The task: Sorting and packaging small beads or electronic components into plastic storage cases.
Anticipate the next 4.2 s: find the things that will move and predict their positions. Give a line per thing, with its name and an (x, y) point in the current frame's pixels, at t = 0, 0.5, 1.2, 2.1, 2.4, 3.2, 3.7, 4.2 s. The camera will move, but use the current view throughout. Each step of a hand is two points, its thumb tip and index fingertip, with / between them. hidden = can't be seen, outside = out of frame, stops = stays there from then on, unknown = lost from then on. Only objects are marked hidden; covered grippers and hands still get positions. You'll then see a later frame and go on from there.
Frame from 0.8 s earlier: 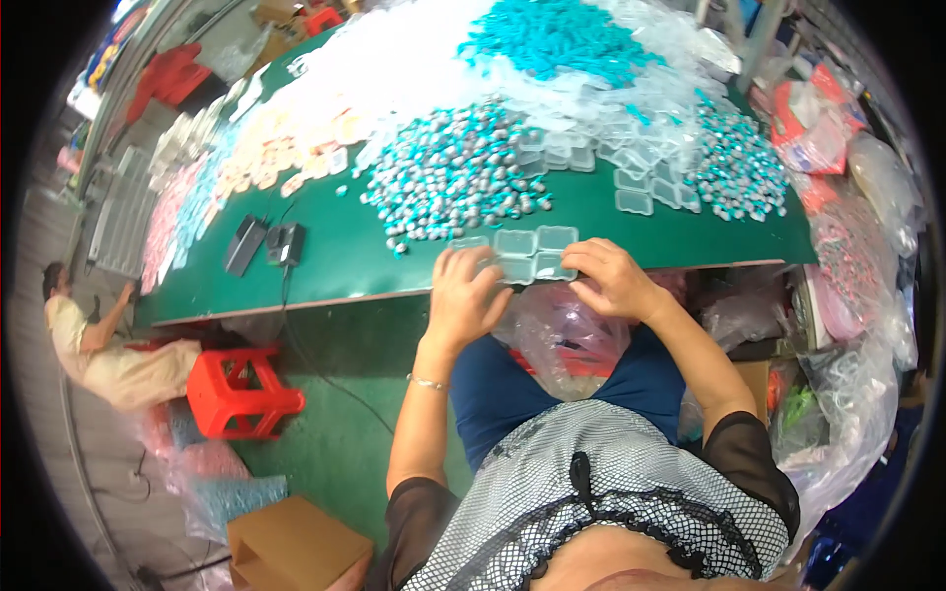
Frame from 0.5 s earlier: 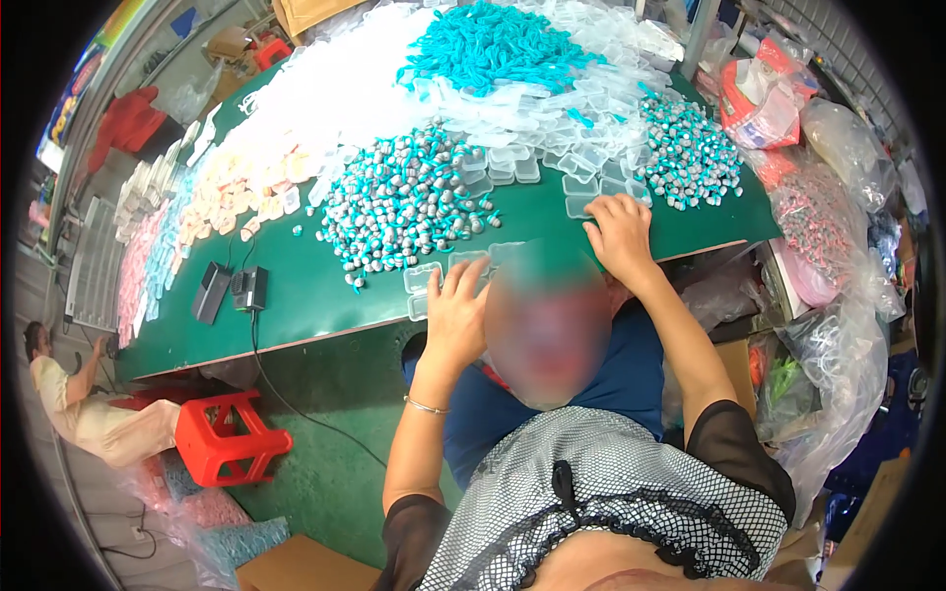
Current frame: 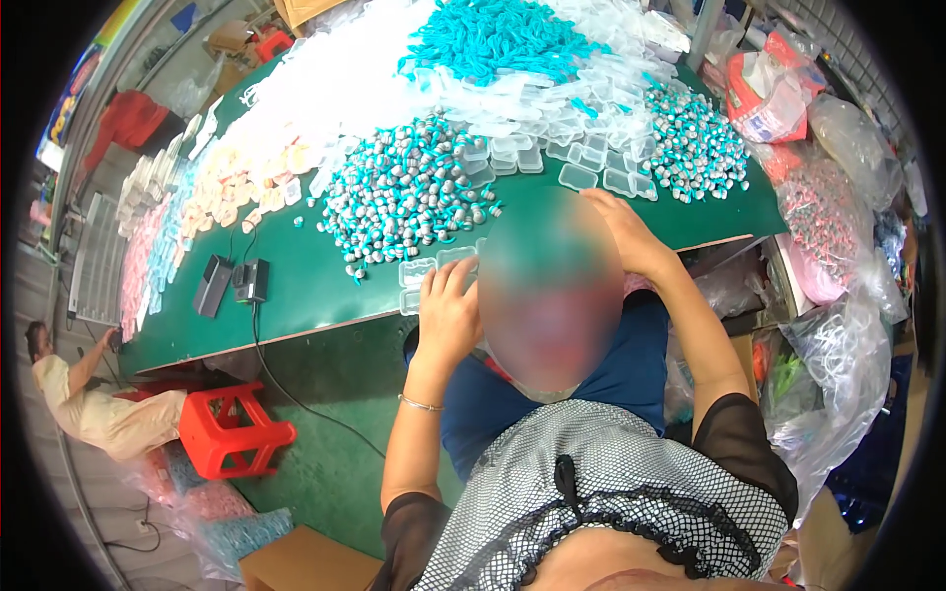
clear hinged plastic case: (418, 285) (417, 288) (401, 294) stops
clear hinged plastic case: (458, 269) (460, 270) (438, 282) stops
clear hinged plastic case: (505, 253) (505, 253) (488, 257) (465, 270) stops
clear hinged plastic case: (576, 185) (556, 206) (527, 237) (512, 251) (508, 253) (500, 251) stops
clear hinged plastic case: (619, 173) (619, 173) (579, 224) (560, 241) (557, 242) (548, 241) stops
clear hinged plastic case: (645, 185) (645, 185) (645, 185) (646, 187) (658, 180) (594, 226) (591, 235) (588, 235)
clear hinged plastic case: hidden (621, 173) (621, 173) (621, 173) (621, 173) (621, 173) (611, 174) (619, 224)
left hand: (490, 299)/(492, 275) (495, 304)/(495, 276) (532, 281)/(529, 262) (547, 280)/(557, 257) (541, 280)/(551, 260) (536, 284)/(544, 260) (586, 270)/(580, 250) (578, 269)/(573, 254)
right hand: (586, 231)/(570, 219) (549, 269)/(560, 263) (600, 252)/(599, 244) (643, 207)/(647, 195) (659, 185)/(658, 178) (601, 264)/(592, 254) (612, 202)/(612, 193) (637, 248)/(636, 243)

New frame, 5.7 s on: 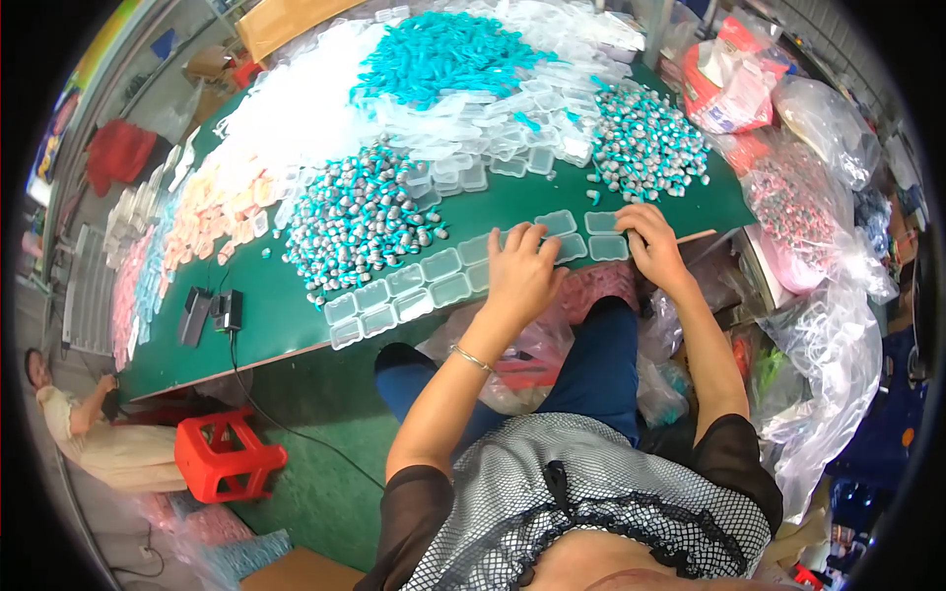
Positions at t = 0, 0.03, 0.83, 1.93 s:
left hand: (560, 271)/(554, 244) (560, 271)/(553, 244) (534, 283)/(532, 253) (555, 283)/(542, 238)
right hand: (636, 235)/(621, 227) (635, 233)/(619, 223) (634, 246)/(635, 238) (614, 248)/(614, 221)

